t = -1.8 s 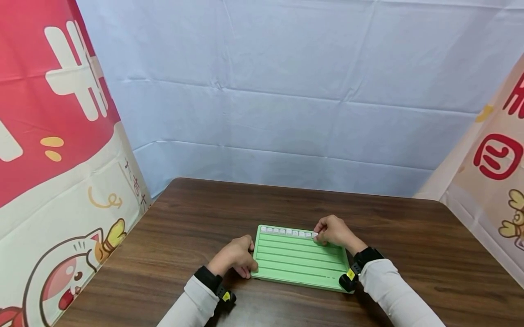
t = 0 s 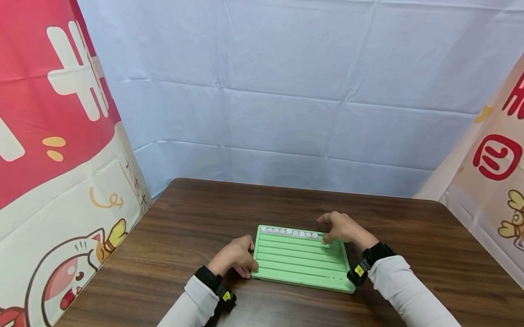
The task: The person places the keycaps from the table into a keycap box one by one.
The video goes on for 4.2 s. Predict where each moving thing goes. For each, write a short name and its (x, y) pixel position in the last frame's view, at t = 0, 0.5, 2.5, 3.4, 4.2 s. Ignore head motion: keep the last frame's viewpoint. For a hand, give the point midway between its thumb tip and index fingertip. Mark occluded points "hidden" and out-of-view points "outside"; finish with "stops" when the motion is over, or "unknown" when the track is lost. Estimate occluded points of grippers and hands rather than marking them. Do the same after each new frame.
right hand: (325, 233) (326, 225) (332, 223) (331, 222) (338, 213)

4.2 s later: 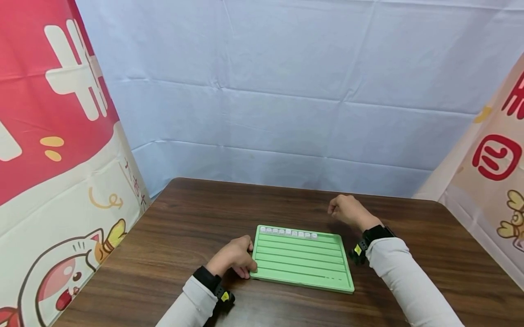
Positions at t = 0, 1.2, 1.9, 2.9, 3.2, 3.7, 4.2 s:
small white keycap: hidden (328, 220) (326, 224) (324, 232) (322, 236) stops
right hand: (337, 213) (332, 220) (331, 224) (330, 233) (328, 238) stops

